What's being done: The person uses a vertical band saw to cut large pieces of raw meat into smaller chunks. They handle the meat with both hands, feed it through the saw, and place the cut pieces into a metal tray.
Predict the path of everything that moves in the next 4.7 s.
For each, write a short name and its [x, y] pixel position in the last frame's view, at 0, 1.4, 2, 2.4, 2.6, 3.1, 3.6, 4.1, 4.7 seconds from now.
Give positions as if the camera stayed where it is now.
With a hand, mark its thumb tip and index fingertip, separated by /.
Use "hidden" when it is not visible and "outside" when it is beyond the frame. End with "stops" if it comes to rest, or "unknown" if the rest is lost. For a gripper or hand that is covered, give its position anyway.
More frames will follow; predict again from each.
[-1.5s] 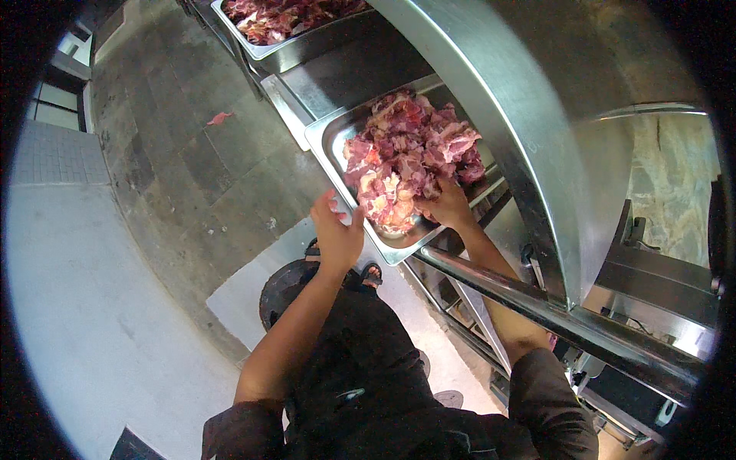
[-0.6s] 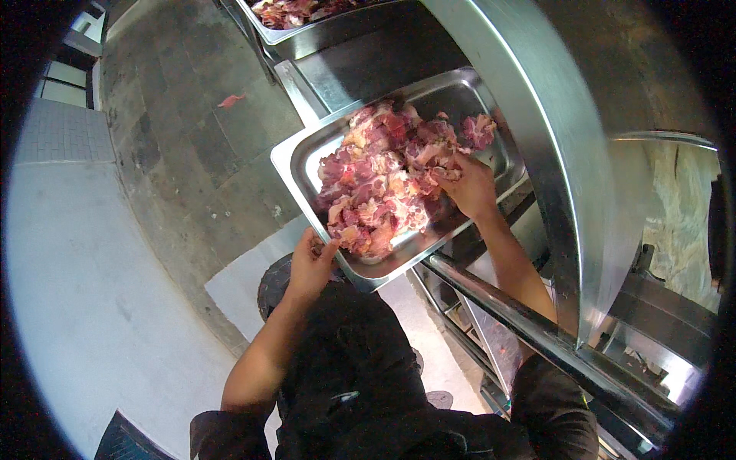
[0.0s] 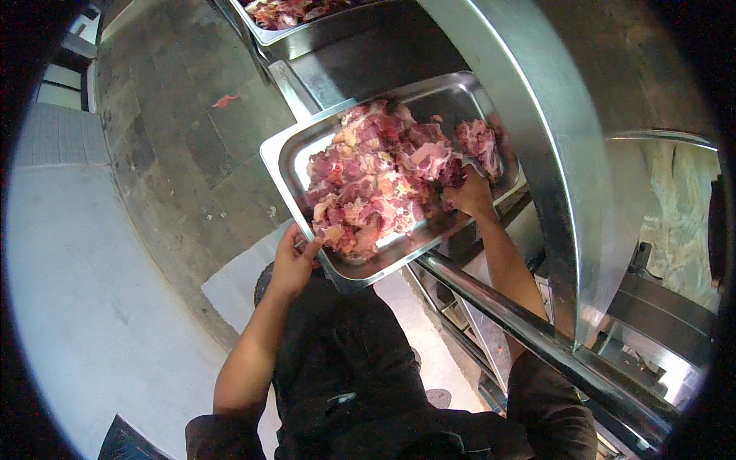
small bone-in meat chunk: [454, 178] [471, 176] [498, 193] [500, 307] [472, 362] [461, 436] outside outside outside
left hand: [320, 237]/[316, 227] [322, 235]/[319, 223] [324, 233]/[322, 222] [312, 228]/[300, 220] [350, 305]/[353, 295] [436, 419]/[454, 398] [477, 458]/[490, 447] [474, 456]/[493, 438] outside
right hand: [448, 187]/[461, 164] [468, 166]/[470, 158] [514, 189]/[501, 180] [506, 303]/[505, 288] [456, 359]/[475, 341] [426, 429]/[458, 425] outside/[494, 459] [488, 448]/[488, 440] outside

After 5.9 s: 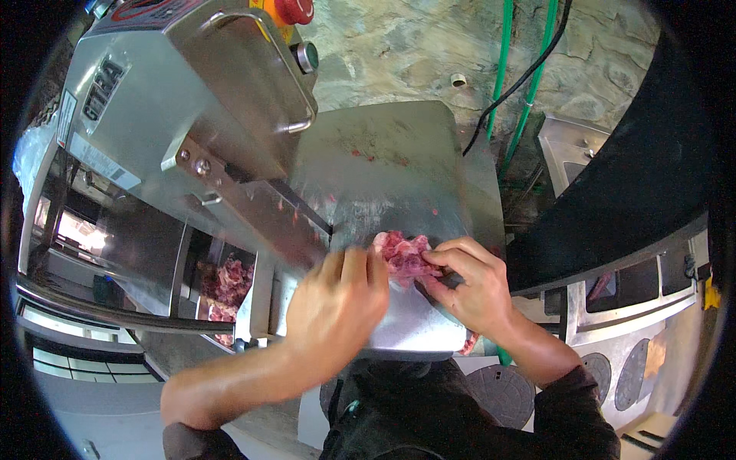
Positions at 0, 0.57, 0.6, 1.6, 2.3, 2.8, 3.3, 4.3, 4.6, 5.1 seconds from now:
small bone-in meat chunk: [403, 255] [341, 258] [340, 258] [331, 240] [340, 228] [344, 218] [350, 204] [326, 196] [326, 125] [334, 157]
band saw's steel pusher arm with handle: [247, 207] [241, 231] [241, 230] [244, 222] [254, 208] [258, 201] [253, 201] [280, 226] [274, 230] [272, 238]
left hand: [359, 286]/[355, 282] [360, 334]/[361, 298] [360, 336]/[361, 298] [365, 326]/[364, 291] [367, 289]/[367, 256] [369, 272]/[367, 252] [368, 260]/[366, 239] [360, 271]/[367, 233] [352, 275]/[362, 240] [350, 276]/[359, 253]
right hand: [424, 280]/[428, 257] [375, 277]/[368, 258] [374, 277]/[367, 258] [361, 249]/[356, 241] [366, 231]/[360, 222] [369, 214]/[366, 206] [370, 182]/[372, 177] [339, 201]/[336, 189] [331, 144]/[336, 138] [347, 171]/[335, 162]

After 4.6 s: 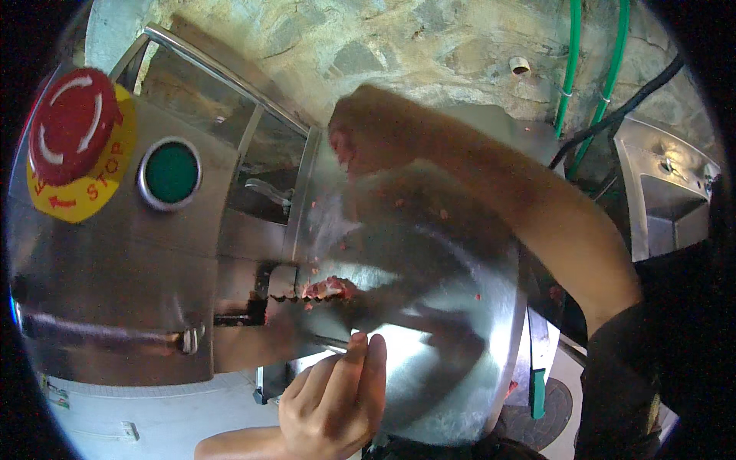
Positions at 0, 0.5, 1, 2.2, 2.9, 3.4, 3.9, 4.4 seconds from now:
small bone-in meat chunk: [343, 147] [357, 189] hidden [352, 255] [362, 253] [378, 231] [402, 249] [427, 267]
band saw's steel pusher arm with handle: [259, 343] [259, 348] [263, 307] [269, 333] [264, 334] [273, 333] [279, 302] [292, 287]
left hand: [358, 377]/[371, 345] [357, 375]/[368, 354] [399, 369]/[394, 334] [435, 370]/[411, 334] [426, 371]/[407, 334] [432, 368]/[418, 344] [433, 352]/[419, 343] [441, 336]/[428, 326]
right hand: [351, 173]/[358, 163] [375, 208]/[360, 194] [370, 206]/[382, 188] [359, 275]/[349, 247] [371, 257]/[352, 245] [376, 238]/[377, 214] [397, 225]/[376, 207] [455, 266]/[466, 256]

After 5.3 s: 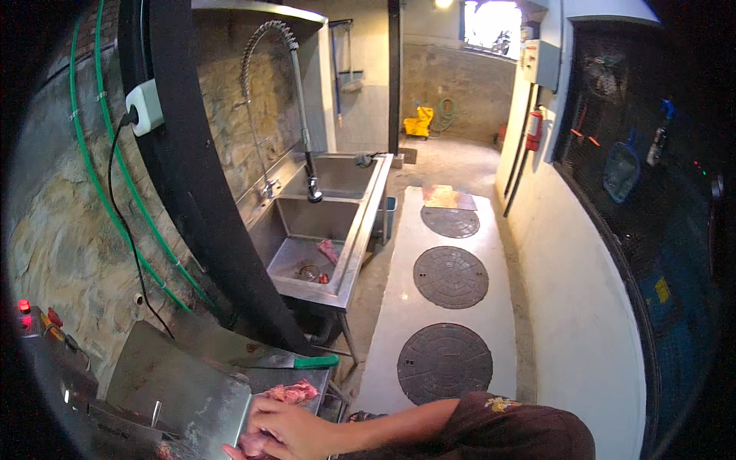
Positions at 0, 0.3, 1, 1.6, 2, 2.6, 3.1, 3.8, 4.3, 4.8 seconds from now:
small bone-in meat chunk: [255, 444] outside outside hidden hidden hidden hidden hidden hidden hidden
large slab of raw meat: [287, 394] [287, 394] [287, 394] [287, 394] [287, 394] [277, 406] [313, 406] [218, 363] [207, 367] [204, 362]
band saw's steel pusher arm with handle: [121, 423] [121, 423] [121, 423] [121, 423] [121, 423] [121, 423] [121, 423] [121, 423] [109, 400] [123, 425]
left hand: [223, 448]/[252, 438] [274, 458]/[295, 458] outside unknown
right hand: [260, 450]/[251, 438] outside [429, 433]/[418, 433] outside outside/[374, 453] [280, 416]/[267, 401] [345, 406]/[310, 387] [270, 339]/[244, 318] [245, 343]/[217, 330] [240, 339]/[214, 327]

